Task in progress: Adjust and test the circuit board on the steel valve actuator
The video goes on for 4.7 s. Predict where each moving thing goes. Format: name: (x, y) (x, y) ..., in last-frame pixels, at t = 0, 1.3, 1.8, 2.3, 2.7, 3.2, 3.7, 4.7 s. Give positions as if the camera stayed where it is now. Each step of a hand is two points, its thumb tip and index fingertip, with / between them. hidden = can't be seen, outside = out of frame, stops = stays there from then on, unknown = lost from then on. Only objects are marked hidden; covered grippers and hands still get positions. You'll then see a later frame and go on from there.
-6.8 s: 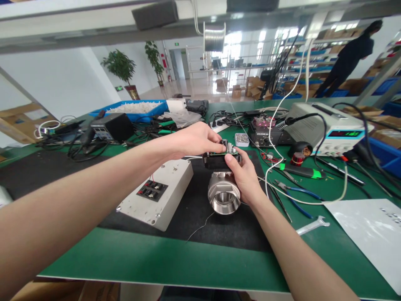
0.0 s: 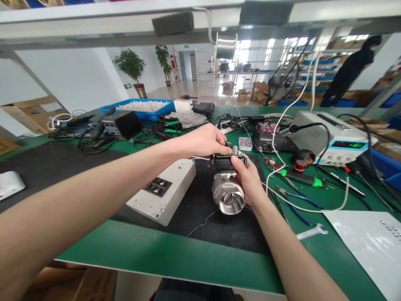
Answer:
steel valve with black actuator and circuit board: (227, 179) (226, 183) (226, 184) (226, 186) (225, 187) (226, 184) (226, 180) (227, 179)

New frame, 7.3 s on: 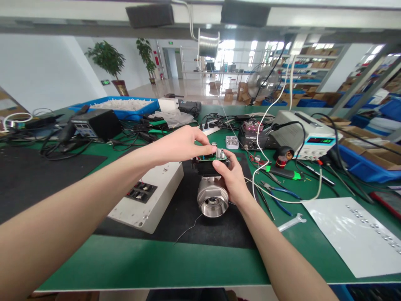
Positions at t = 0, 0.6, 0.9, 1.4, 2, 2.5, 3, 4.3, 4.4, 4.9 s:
right hand: (214, 161)/(220, 150) (216, 158)/(222, 150) (215, 158)/(222, 150) (212, 159)/(220, 150) (211, 161)/(219, 151) (209, 165)/(217, 152) (211, 158)/(212, 154) stops

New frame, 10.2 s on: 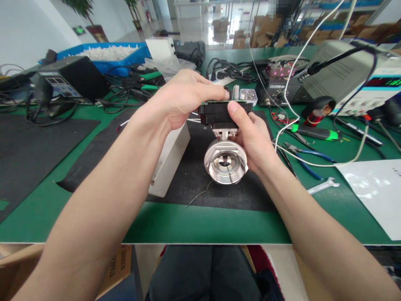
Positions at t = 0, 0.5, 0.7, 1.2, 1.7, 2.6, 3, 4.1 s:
left hand: (228, 97)/(223, 102) (228, 98)/(225, 101) (229, 97)/(224, 101) (227, 97)/(224, 101) (227, 78)/(218, 90) (151, 126)/(152, 128) stops
right hand: (233, 101)/(222, 101) (234, 101)/(222, 106) (233, 100)/(222, 104) (234, 100)/(226, 108) (235, 98)/(228, 107) (237, 98)/(228, 107) (237, 98)/(226, 106) (239, 97)/(225, 107)

